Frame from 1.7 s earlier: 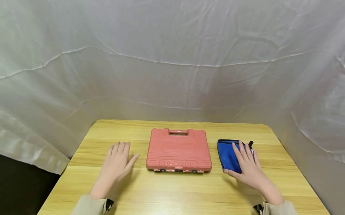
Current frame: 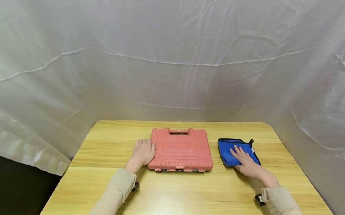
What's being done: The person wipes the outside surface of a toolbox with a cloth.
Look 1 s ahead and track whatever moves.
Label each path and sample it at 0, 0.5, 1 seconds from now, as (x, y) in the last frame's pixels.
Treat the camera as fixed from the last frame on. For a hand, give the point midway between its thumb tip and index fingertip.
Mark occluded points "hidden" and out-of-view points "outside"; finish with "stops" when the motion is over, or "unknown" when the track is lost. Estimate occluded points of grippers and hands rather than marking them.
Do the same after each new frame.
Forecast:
blue cloth with black trim: (238, 153) (237, 146) (224, 128)
right hand: (233, 158) (237, 140) (227, 119)

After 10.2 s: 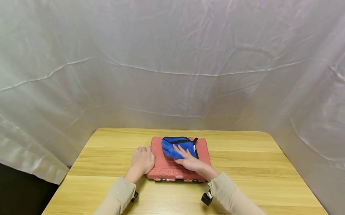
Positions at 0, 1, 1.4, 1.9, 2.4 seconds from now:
blue cloth with black trim: (179, 148) (177, 158) (176, 163) (177, 166) (180, 168)
right hand: (175, 152) (170, 166) (170, 173) (173, 176) (183, 174)

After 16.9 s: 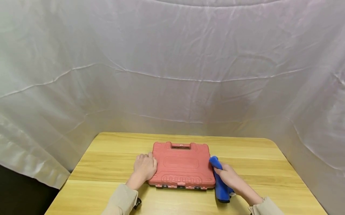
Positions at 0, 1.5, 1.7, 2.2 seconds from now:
blue cloth with black trim: (220, 181) (221, 180) (220, 173) (215, 158)
right hand: (215, 165) (216, 166) (216, 161) (212, 148)

